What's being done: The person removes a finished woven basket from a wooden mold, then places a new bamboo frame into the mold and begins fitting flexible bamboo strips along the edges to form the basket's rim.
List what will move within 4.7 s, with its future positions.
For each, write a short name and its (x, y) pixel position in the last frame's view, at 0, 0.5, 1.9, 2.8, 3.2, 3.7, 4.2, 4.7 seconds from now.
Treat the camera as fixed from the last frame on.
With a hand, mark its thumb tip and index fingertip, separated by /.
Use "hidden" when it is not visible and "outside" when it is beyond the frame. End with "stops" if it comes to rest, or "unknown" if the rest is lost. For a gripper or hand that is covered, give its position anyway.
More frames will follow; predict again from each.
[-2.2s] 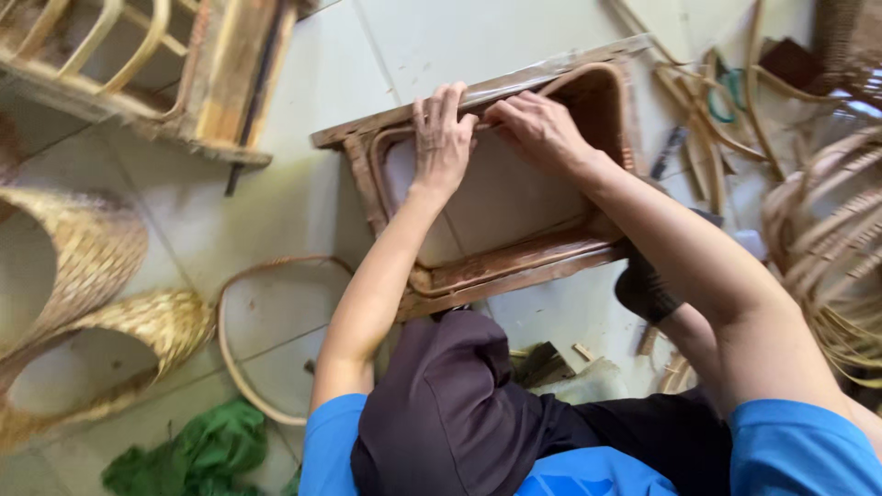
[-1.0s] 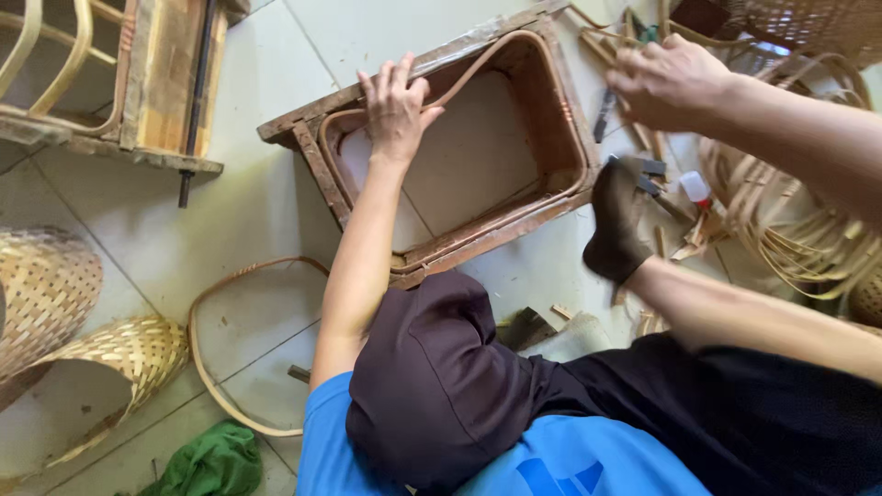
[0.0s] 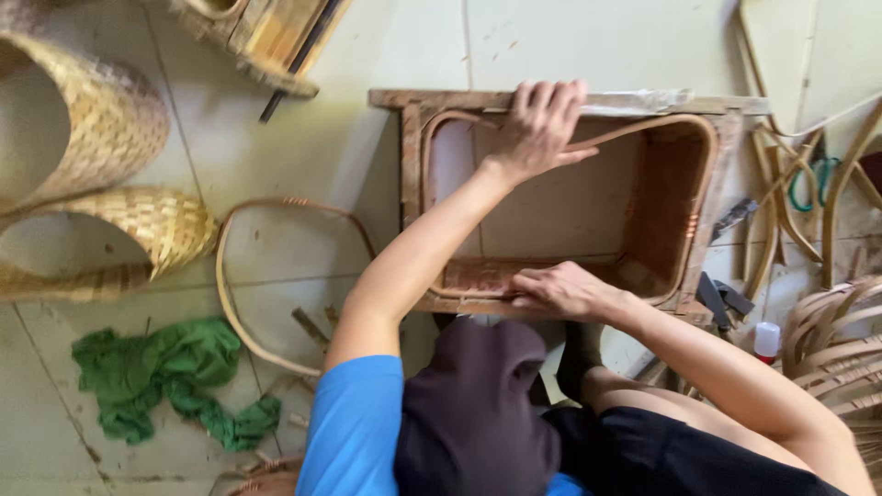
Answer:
rounded bamboo hoop: (565, 209) (541, 212) (261, 267) (270, 323) stops
rounded bamboo hoop: (296, 287) (296, 287) (296, 287) (282, 259) (293, 200) (577, 115) (580, 155) (582, 178)
left hand: (597, 153)/(576, 79) (584, 146)/(556, 103) (118, 202)/(116, 196) (372, 293)/(367, 287) (374, 306)/(375, 292) (450, 241)/(448, 231) (462, 290)/(447, 251) (456, 290)/(445, 261)
right hand: (518, 307)/(517, 293) (506, 294)/(510, 284) (589, 217)/(573, 201) (567, 218)/(553, 207) (554, 221)/(543, 209) (693, 192)/(698, 166) (666, 230)/(718, 189) (668, 258)/(725, 219)

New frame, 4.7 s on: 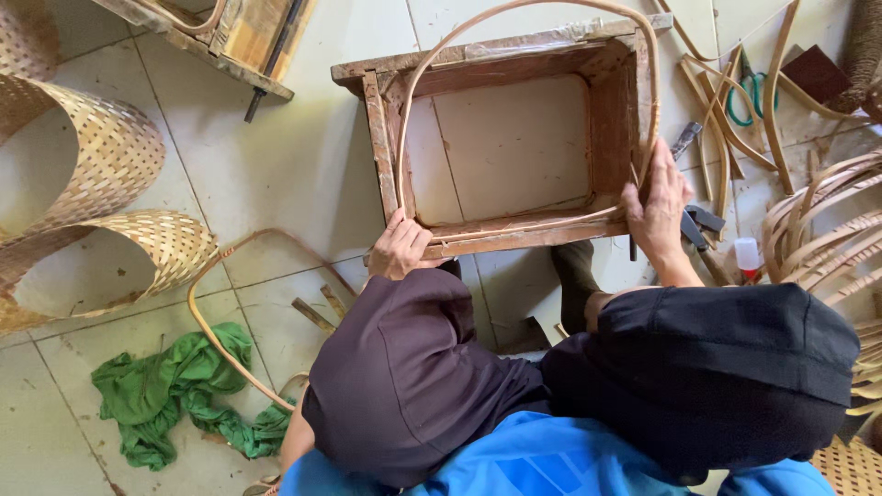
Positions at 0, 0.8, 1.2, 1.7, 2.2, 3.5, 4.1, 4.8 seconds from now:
rounded bamboo hoop: (526, 121) (519, 125) (519, 126) (522, 128) (518, 135) (507, 150) (513, 145) (357, 65)
left hand: (441, 259)/(425, 231) (444, 253)/(426, 235) (448, 254)/(428, 233) (440, 251)/(429, 237) (439, 256)/(427, 238) (395, 124)/(368, 114) (400, 127)/(383, 120) (396, 221)/(395, 203)
right hand: (628, 191)/(666, 140) (629, 214)/(616, 183) (624, 234)/(616, 208) (620, 239)/(622, 215) (664, 186)/(624, 171) (499, 81)/(483, 71) (507, 75)/(483, 65) (415, 17)/(404, 6)

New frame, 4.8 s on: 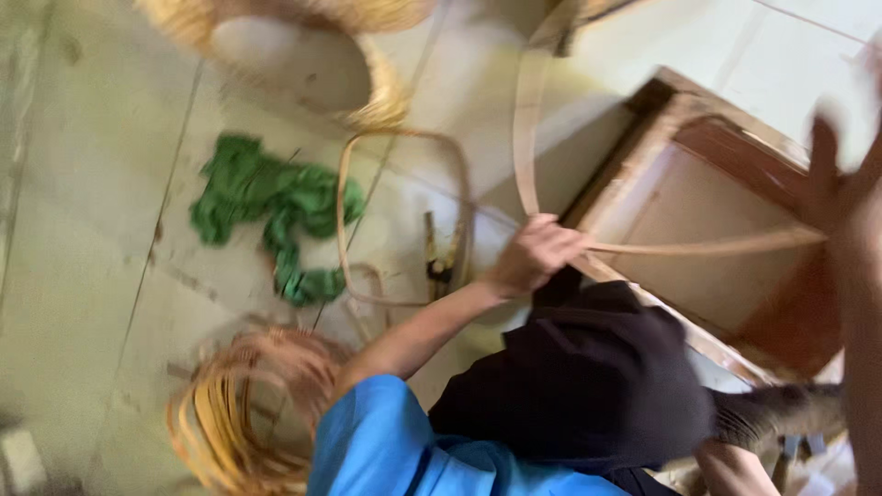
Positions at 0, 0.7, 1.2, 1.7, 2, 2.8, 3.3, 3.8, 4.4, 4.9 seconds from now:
rounded bamboo hoop: (675, 117) (410, 231) stops
rounded bamboo hoop: hidden (265, 400) (172, 403) (268, 367) (263, 364) (530, 193) (365, 238) (403, 261) stops
rounded bamboo hoop: hidden hidden hidden hidden hidden (541, 230) (717, 246) (880, 261) outside (773, 254)
left hand: (569, 253)/(582, 239) (317, 363)/(286, 362) (269, 373)/(271, 369) (345, 362)/(339, 361) (330, 362)/(333, 367) (367, 295)/(378, 271) (429, 313)/(427, 300) (652, 134)/(650, 96) (699, 275)/(706, 269) (590, 284)/(594, 270)
right hand: (800, 136)/(796, 119) (567, 269)/(550, 271) (567, 272)/(553, 265) (573, 276)/(560, 259) (577, 282)/(567, 260) (689, 131)/(679, 97) outside (732, 383)/(726, 355) (810, 401)/(830, 352) (673, 349)/(668, 326)

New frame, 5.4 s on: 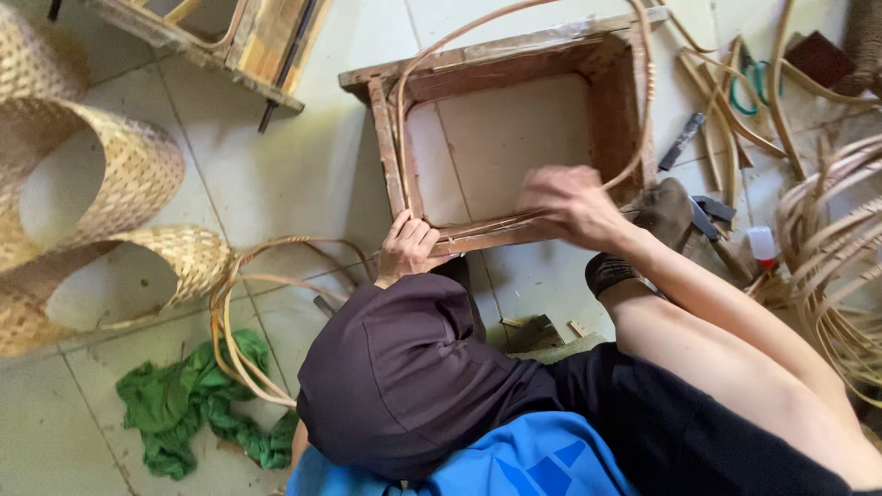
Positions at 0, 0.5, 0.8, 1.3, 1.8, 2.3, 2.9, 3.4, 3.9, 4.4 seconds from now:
rounded bamboo hoop: (524, 117) (518, 119) (512, 130) (515, 129) (514, 131) (512, 132) (519, 146) stops
left hand: (452, 252)/(433, 231) (453, 257)/(434, 236) (455, 257)/(434, 240) (458, 254)/(435, 237) (454, 256)/(431, 237) (459, 263)/(435, 247) (401, 148)/(384, 147) (402, 129)/(375, 132) (409, 108)/(393, 103) (409, 105)/(407, 105)
right hand: (539, 224)/(531, 205) (609, 170)/(655, 121) (623, 199)/(642, 143) (615, 230)/(613, 201) (613, 223)/(625, 217) (585, 157)/(569, 130) (506, 67)/(482, 64) (499, 101)/(489, 94) stops

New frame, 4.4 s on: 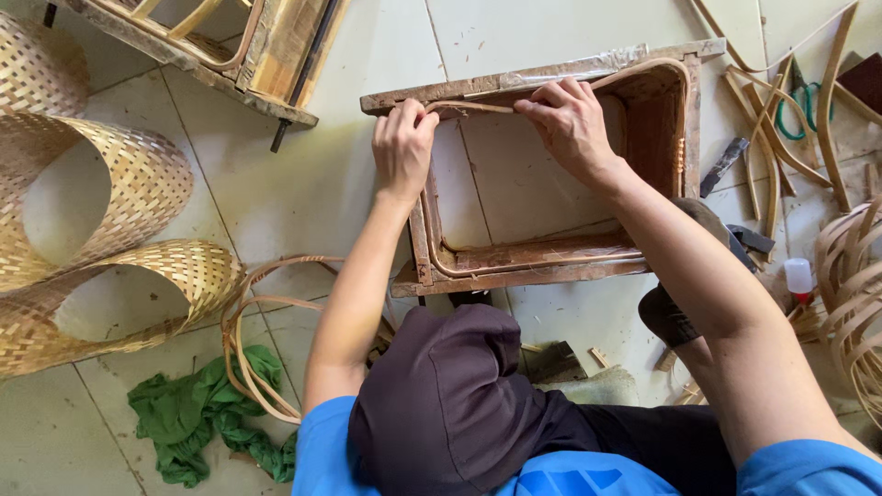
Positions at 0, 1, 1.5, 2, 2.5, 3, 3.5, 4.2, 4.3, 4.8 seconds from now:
rounded bamboo hoop: (554, 168) (535, 173) (532, 175) (539, 171) (552, 171) (564, 171) (543, 186) stops
left hand: (432, 120)/(430, 121) (523, 122)/(510, 108) (524, 141)/(504, 135) (531, 135)/(516, 128) (540, 120)/(531, 103) (573, 122)/(542, 54) (556, 123)/(523, 86) (541, 300)/(539, 240) (537, 302)/(539, 245) (536, 304)/(540, 251)
right hand: (530, 112)/(519, 106) (616, 114)/(638, 56) (679, 121)/(684, 59) (710, 121)/(706, 66) (666, 269)/(649, 230) (544, 274)/(542, 263) (529, 263)/(530, 256) (580, 299)/(552, 245) (583, 299)/(551, 248) (582, 300)/(554, 253)

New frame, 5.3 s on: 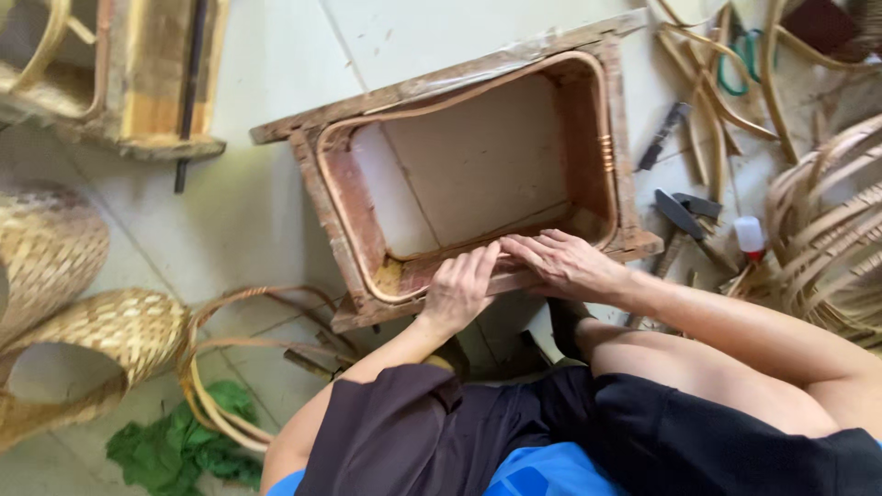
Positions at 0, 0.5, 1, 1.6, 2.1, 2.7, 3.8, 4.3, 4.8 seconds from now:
rectangular wooden mold: (462, 172) (462, 172) (462, 172) (462, 172) (462, 172) (462, 172) (412, 58) (398, 48) (470, 40)
rounded bamboo hoop: (466, 174) (458, 179) (463, 178) (466, 176) (465, 177) (472, 174) (394, 54) (383, 41) (471, 29)
dark flat metal hand tool: (663, 135) (663, 135) (663, 135) (663, 135) (663, 135) (663, 135) (663, 135) (662, 145) (563, 202)
left hand: (494, 298)/(495, 240) (496, 300)/(496, 250) (496, 291)/(489, 253) (489, 298)/(482, 258) (496, 273)/(484, 219) (473, 106)/(440, 62) (335, 226)/(317, 220) (321, 215)/(310, 221) (346, 185)/(340, 182)
right hand: (533, 284)/(511, 238) (596, 272)/(561, 246) (530, 287)/(502, 251) (532, 288)/(502, 254) (528, 283)/(500, 254) (531, 280)/(499, 249) (676, 193)/(682, 178) (623, 135)/(669, 100) (561, 211)/(554, 188)

